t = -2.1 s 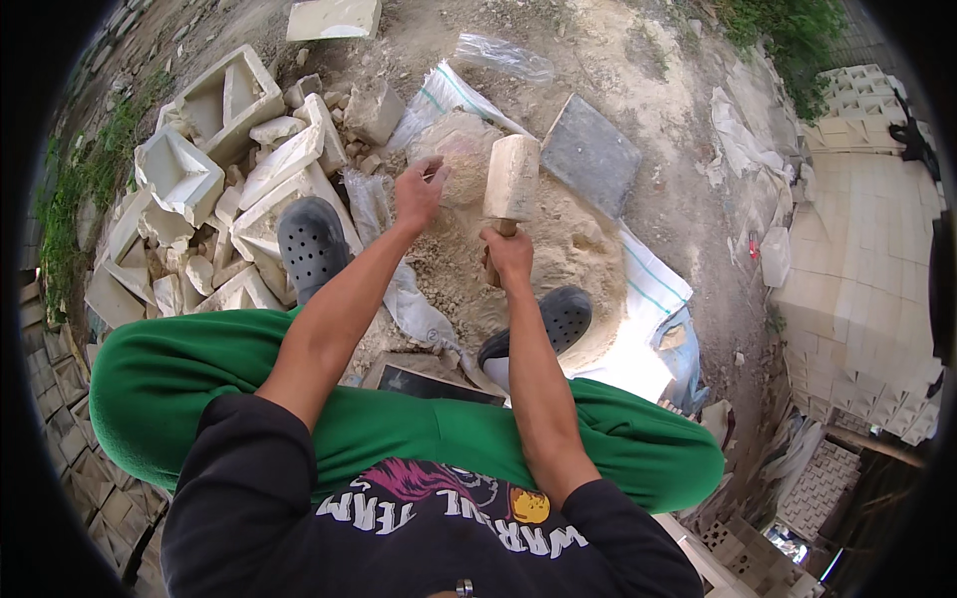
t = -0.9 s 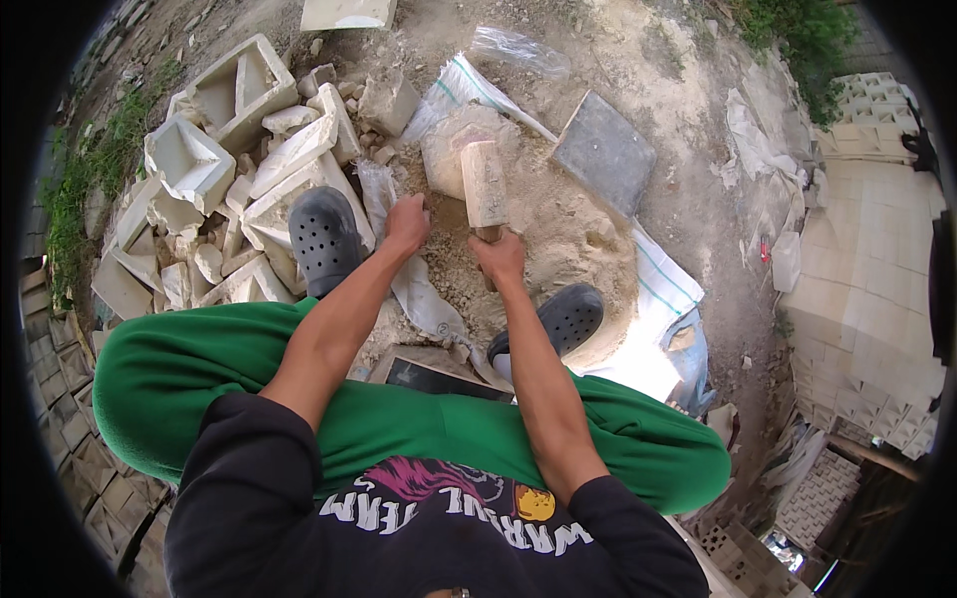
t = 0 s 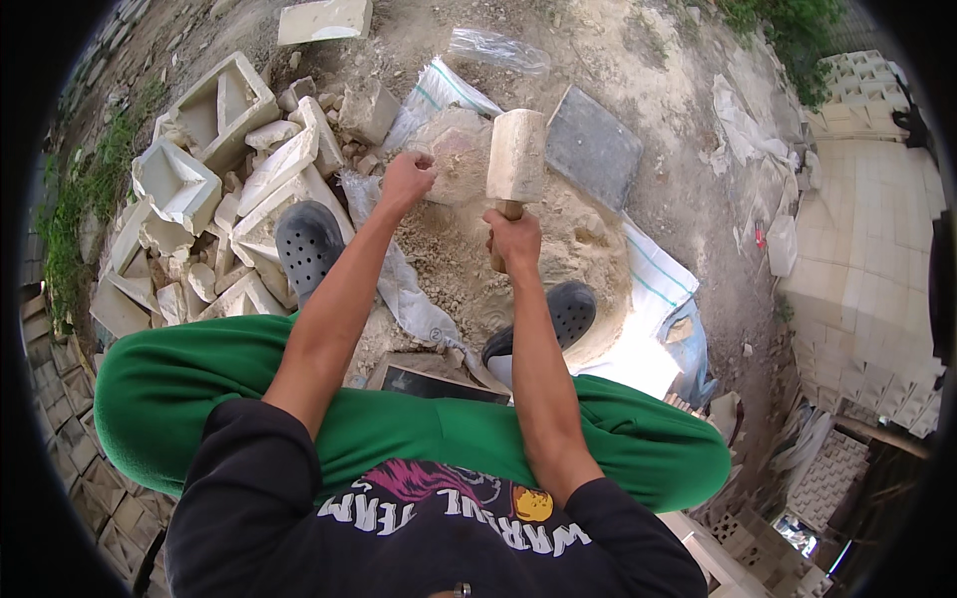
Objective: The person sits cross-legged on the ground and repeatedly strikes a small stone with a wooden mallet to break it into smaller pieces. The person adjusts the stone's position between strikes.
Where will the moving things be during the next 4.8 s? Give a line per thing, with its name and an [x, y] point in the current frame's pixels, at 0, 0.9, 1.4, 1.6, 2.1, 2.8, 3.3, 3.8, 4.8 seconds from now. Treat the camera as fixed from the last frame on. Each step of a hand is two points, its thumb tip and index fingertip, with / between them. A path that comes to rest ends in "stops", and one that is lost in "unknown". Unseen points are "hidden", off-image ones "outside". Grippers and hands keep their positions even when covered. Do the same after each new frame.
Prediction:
wooden mallet: [514, 161] [495, 159] [491, 165] [481, 181] [512, 173] [485, 162] [478, 183] [521, 157] [465, 182]
left hand: [435, 170]/[431, 168] [414, 219]/[416, 215] [411, 230]/[415, 225] [416, 234]/[419, 231] [445, 179]/[441, 172] [431, 249]/[436, 240] [432, 244]/[435, 233] [440, 174]/[435, 163] [436, 251]/[437, 244]
right hand: [490, 214]/[495, 224] [466, 211]/[478, 208] [463, 214]/[477, 207] [469, 227]/[479, 232] [485, 223]/[490, 233] [469, 215]/[480, 219] [463, 233]/[473, 238] [489, 208]/[496, 219] [462, 232]/[473, 236]

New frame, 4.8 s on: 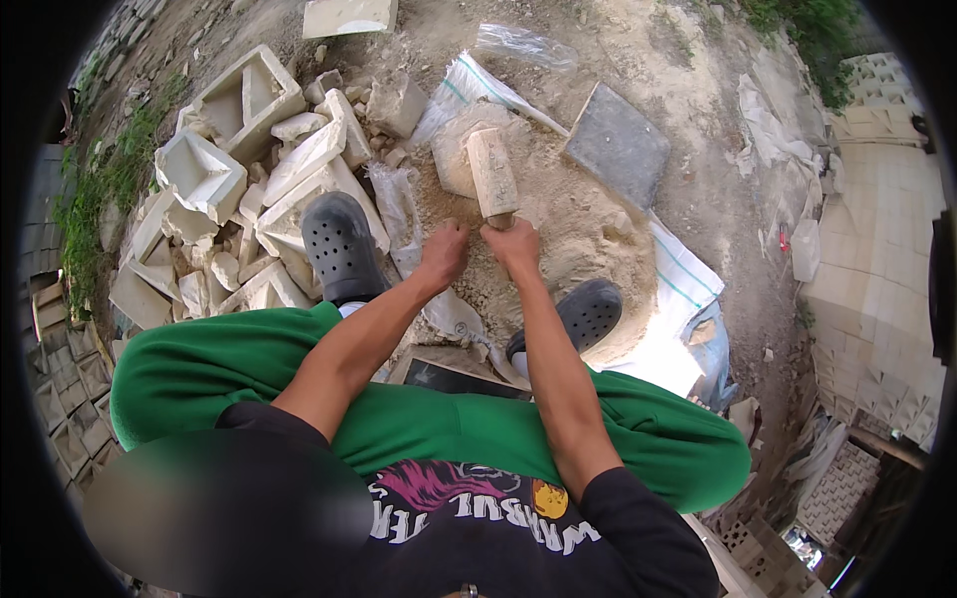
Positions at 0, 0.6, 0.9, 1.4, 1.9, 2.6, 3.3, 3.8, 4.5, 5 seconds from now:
wooden mallet: [492, 176] [480, 160] [499, 137] [507, 136] [509, 141] [499, 155] [499, 172] [476, 179] [565, 147] [503, 166]
left hand: [461, 245]/[463, 239] [463, 257]/[462, 259] [464, 253]/[459, 257] [457, 257]/[461, 255] [455, 257]/[460, 251] [456, 256]/[460, 250] [457, 257]/[461, 250] [456, 256]/[458, 247] [466, 193]/[456, 173] [443, 247]/[445, 222]
right hand: [488, 227]/[500, 231] [479, 214]/[494, 213] [476, 193]/[496, 192] [481, 191]/[500, 188] [489, 194]/[503, 196] [489, 200]/[500, 204] [479, 221]/[492, 227] [479, 233]/[492, 236] [539, 201]/[541, 208] [492, 220]/[500, 228]

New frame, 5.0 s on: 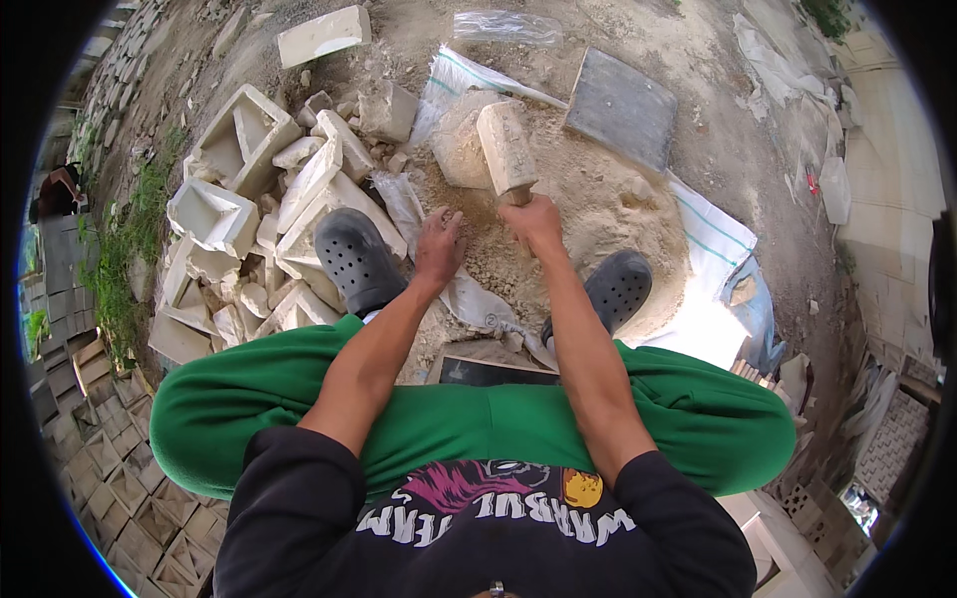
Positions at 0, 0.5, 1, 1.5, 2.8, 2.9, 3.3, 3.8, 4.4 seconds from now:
wooden mallet: [507, 151] [505, 155] [489, 154] [499, 129] [548, 125] [536, 121] [500, 147] [502, 163] [499, 148]
left hand: [464, 241]/[461, 216] [459, 236]/[463, 228] [453, 232]/[454, 228] [454, 234]/[454, 230] [470, 168]/[466, 167] [470, 201]/[463, 197] [472, 246]/[472, 241] stops
right hand: [505, 207]/[516, 213] [505, 203]/[519, 206] [492, 202]/[510, 200] [490, 187]/[507, 184] [530, 183]/[539, 189] [515, 177]/[528, 180] [500, 203]/[515, 206] [503, 214]/[517, 220] [504, 204]/[521, 206]

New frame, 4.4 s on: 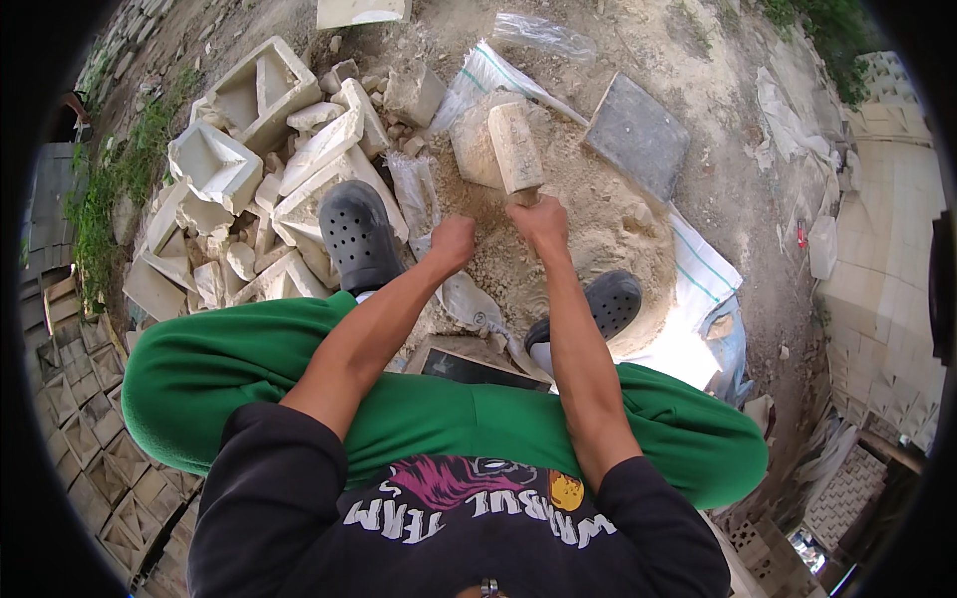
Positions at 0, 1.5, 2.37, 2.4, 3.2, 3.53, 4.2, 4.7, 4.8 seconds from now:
wooden mallet: [516, 151] [522, 147] [551, 143] [559, 138] [538, 156] [548, 131] [572, 148] [657, 165] [655, 167]
left hand: [464, 241]/[464, 240] [464, 240]/[467, 238] [462, 245]/[465, 242] [462, 244]/[465, 242] [465, 241]/[469, 238] [465, 244]/[466, 239] [485, 205]/[475, 185] [541, 179]/[537, 146] [526, 156]/[514, 124]
right hand: [511, 207]/[526, 212] [508, 195]/[522, 197] [533, 196]/[539, 203] [536, 191]/[542, 198] [524, 201]/[532, 205] [525, 188]/[535, 193] [546, 201]/[550, 209] [613, 194]/[609, 200] [611, 196]/[607, 203]

